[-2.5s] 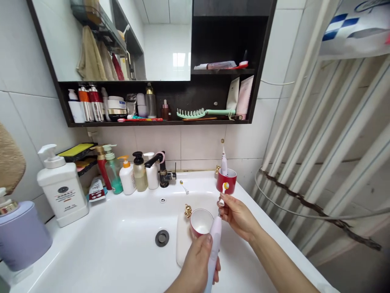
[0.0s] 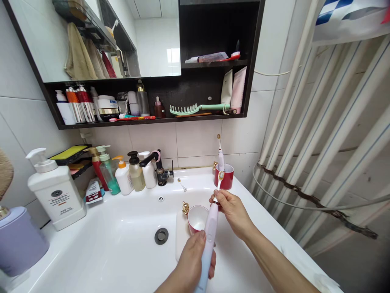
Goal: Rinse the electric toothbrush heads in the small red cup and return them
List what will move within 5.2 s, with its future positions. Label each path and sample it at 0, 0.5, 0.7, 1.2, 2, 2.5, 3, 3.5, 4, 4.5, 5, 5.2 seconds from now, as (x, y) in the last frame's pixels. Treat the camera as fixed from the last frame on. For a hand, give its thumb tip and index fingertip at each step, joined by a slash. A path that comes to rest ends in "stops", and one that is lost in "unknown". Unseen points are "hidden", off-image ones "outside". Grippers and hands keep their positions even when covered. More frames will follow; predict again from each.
pink and blue electric toothbrush handle: (208, 247) (205, 247) (205, 248) (188, 233) (200, 223) (189, 246) (188, 249) (189, 249) (190, 249) (189, 248) (192, 244) (193, 240)
white toothbrush head: (219, 183) (213, 187) (212, 187) (182, 175) (187, 168) (155, 192) (158, 192) (161, 190) (163, 189) (164, 187) (169, 184) (172, 181)
left hand: (202, 228)/(213, 246) (199, 226)/(211, 246) (198, 226)/(209, 246) (185, 213)/(195, 218) (187, 211)/(195, 214) (165, 201)/(172, 204) (167, 200)/(174, 203) (169, 201)/(176, 200) (170, 201)/(178, 201) (171, 201)/(180, 202) (175, 204)/(183, 207) (176, 204)/(184, 207)
right hand: (215, 191)/(212, 201) (210, 195)/(207, 207) (208, 196)/(206, 208) (193, 214)/(185, 213) (197, 209)/(191, 211) (181, 234)/(175, 231) (182, 232)/(177, 240) (182, 231)/(176, 237) (183, 229)/(175, 232) (183, 227)/(176, 230) (186, 223)/(178, 226) (189, 220)/(181, 221)

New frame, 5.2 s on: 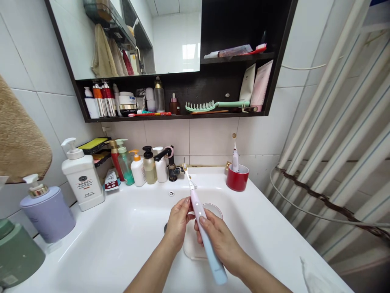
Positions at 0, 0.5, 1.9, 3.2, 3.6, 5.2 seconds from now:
pink and blue electric toothbrush handle: (206, 235) (214, 204) (215, 161) stops
white patterned electric toothbrush handle: (235, 163) (235, 163) (235, 163) (235, 163) (241, 165) (203, 207)
red cup with gold handle: (213, 215) (214, 229) (216, 176) stops
red cup with gold handle: (237, 177) (237, 177) (237, 177) hidden (241, 183) (220, 240)
white toothbrush head: (187, 176) (213, 165) (216, 140) stops
white toothbrush head with yellow bristles: (235, 141) (235, 141) (235, 141) (235, 141) (242, 142) (171, 150)
left hand: (189, 199)/(197, 203) (207, 236)/(214, 232) (213, 177)/(215, 167) (199, 179)/(211, 203) (205, 212)/(206, 225) (207, 198)/(201, 196)
right hand: (203, 215)/(194, 216) (213, 191)/(210, 190) (219, 158)/(219, 152) unknown

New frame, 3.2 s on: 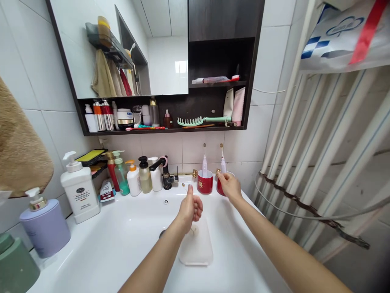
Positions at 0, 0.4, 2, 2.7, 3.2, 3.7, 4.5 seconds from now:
white patterned electric toothbrush handle: (223, 168) (228, 172) (195, 212) outside outside outside (205, 291)
red cup with gold handle: hidden (228, 188) (209, 240) (199, 236) stops
white toothbrush head with yellow bristles: (222, 151) (227, 152) (167, 162) (217, 225) (220, 224) (212, 217) (207, 210)
left hand: (189, 186)/(200, 207) (195, 216)/(197, 228) (194, 202)/(190, 201) outside (208, 291)/outside (206, 287)/outside (194, 272)/outside

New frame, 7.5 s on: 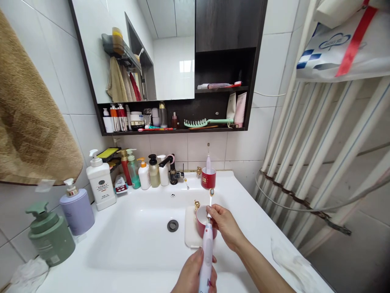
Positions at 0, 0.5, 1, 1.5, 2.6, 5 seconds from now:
white patterned electric toothbrush handle: (207, 259) (205, 257) (204, 256) (204, 254) (204, 254) (218, 200)
white toothbrush head with gray bristles: (211, 200) (208, 202) (206, 201) (205, 201) (205, 202) (222, 183)
right hand: (208, 206)/(210, 216) (206, 210)/(206, 221) (206, 211)/(203, 222) (205, 212)/(202, 224) (203, 212)/(206, 226) (215, 201)/(212, 199)

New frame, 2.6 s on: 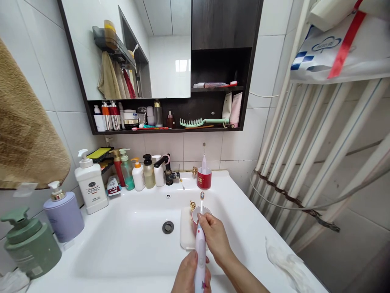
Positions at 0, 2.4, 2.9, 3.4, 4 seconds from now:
white patterned electric toothbrush handle: (200, 258) (213, 201) (232, 186) (226, 169) (221, 166)
red cup with gold handle: (197, 219) hidden (235, 208) (227, 184) (221, 178)
white toothbrush head with gray bristles: (202, 203) (218, 183) (233, 161) (228, 150) (222, 148)
right hand: (199, 213)/(202, 228) (211, 202)/(208, 200) (230, 183)/(226, 181) (225, 168)/(223, 167) (222, 165)/(223, 161)

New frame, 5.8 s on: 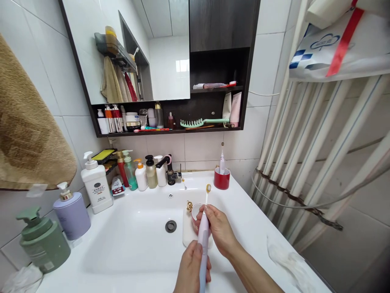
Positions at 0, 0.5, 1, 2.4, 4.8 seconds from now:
white toothbrush head: (207, 195) (206, 197) (207, 198) (204, 185) (188, 183)
white toothbrush head with yellow bristles: (185, 184) (185, 184) (185, 184) (185, 184) (209, 204)
left hand: (200, 241)/(207, 256) (200, 244)/(211, 259) (202, 246)/(213, 263) (195, 232)/(205, 249) unknown
right hand: (206, 207)/(200, 212) (206, 207)/(202, 214) (207, 209)/(203, 215) (204, 189)/(200, 194) (206, 210)/(210, 220)

